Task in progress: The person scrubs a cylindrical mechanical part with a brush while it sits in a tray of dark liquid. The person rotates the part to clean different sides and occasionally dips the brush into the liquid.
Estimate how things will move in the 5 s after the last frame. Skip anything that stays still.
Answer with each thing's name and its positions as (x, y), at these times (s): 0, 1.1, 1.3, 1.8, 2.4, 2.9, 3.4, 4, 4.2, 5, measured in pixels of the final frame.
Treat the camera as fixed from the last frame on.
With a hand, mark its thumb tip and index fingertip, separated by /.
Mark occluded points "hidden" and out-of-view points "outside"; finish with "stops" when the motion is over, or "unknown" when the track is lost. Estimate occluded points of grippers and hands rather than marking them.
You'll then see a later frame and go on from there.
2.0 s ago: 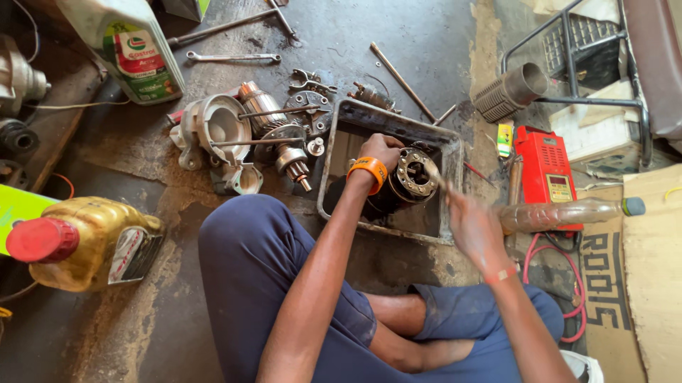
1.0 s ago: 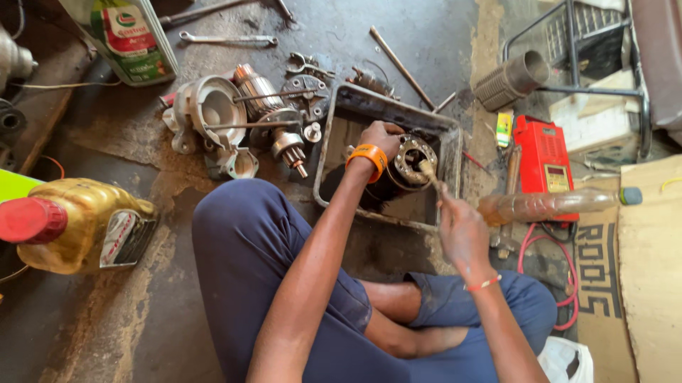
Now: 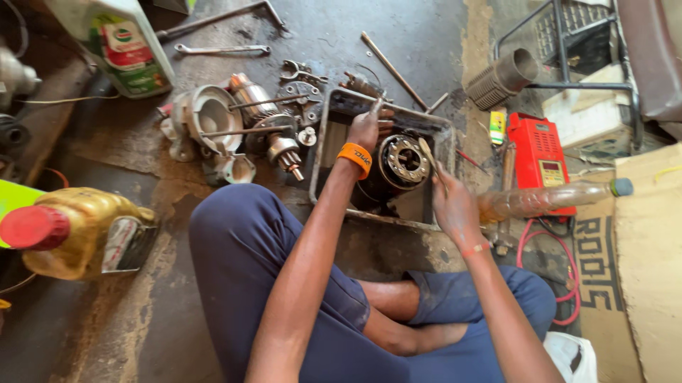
black cylindrical motor housing: (399, 167) (399, 167) (406, 164) (402, 170) (408, 171) (410, 167) (408, 164) (392, 142) (387, 148) (380, 149)
small cleaning brush: (430, 161) (449, 185) (441, 197) (425, 191) (428, 185) (428, 185) (437, 194) (436, 204) stops
left hand: (378, 95)/(393, 107) (380, 94)/(403, 102) (386, 124)/(383, 110) (385, 134)/(383, 122) (415, 169)/(418, 132) (400, 199)/(420, 129) (411, 197)/(414, 129) (402, 150)/(372, 107) (385, 134)/(355, 118) (377, 131)/(341, 118)
right hand: (435, 180)/(435, 164) (452, 204)/(445, 192) (448, 220)/(441, 207) (428, 207)/(424, 199) (445, 199)/(443, 195) (439, 208)/(435, 190) (442, 216)/(440, 200) (437, 229)/(435, 213) stops

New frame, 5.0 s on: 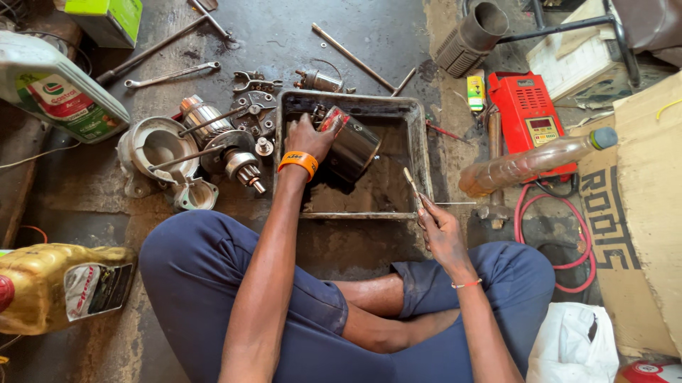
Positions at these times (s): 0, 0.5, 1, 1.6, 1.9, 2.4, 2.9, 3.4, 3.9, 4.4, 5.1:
black cylindrical motor housing: (346, 141) (337, 144) (346, 143) (329, 145) (339, 139) (347, 142) (326, 146) (345, 151) (374, 155) (338, 153) (358, 161)
small cleaning brush: (415, 188) (415, 186) (412, 191) (412, 188) (413, 187) (409, 188) (407, 191) (407, 193) (415, 194) (411, 194) (405, 202)
left hand: (340, 123)/(305, 116) (361, 186)/(304, 118) (349, 184)/(348, 113) (351, 168)/(328, 110) (361, 162)/(340, 113) (343, 177)/(322, 111) (352, 177)/(325, 108) (359, 184)/(344, 121) (364, 186)/(358, 126) (372, 167)/(314, 120) (361, 198)/(339, 131)
right hand: (420, 213)/(415, 194) (421, 211)/(416, 192) (416, 210)/(414, 193) (418, 212)/(413, 194) (417, 212)/(412, 195) (416, 212)/(413, 197) (416, 212)/(416, 198) (415, 214)/(411, 200) (422, 214)/(418, 199) (418, 215)/(416, 200) (417, 219)/(416, 215)

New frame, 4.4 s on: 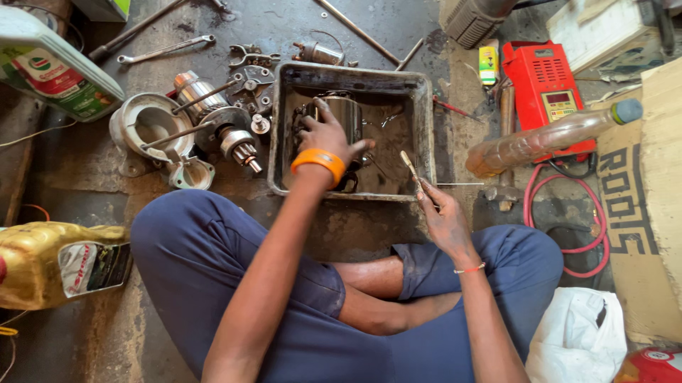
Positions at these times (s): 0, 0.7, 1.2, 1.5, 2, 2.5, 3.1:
black cylindrical motor housing: (337, 130) (359, 137) (359, 127) (355, 121) (356, 121) (353, 121) (351, 116)
small cleaning brush: (413, 172) (407, 181) (394, 163) (410, 141) (363, 128) (362, 136) (344, 133)
left hand: (372, 145)/(312, 94) (361, 177)/(338, 106) (352, 147)/(336, 102) (347, 124)/(330, 96) (348, 129)/(326, 97) (322, 112)/(325, 95) (320, 109)/(322, 94)
right hand: (420, 195)/(418, 180) (420, 199)/(419, 194) (406, 178)/(403, 177) (420, 161)/(411, 147) (377, 150)/(370, 135) (376, 155)/(371, 149) (361, 149)/(354, 140)

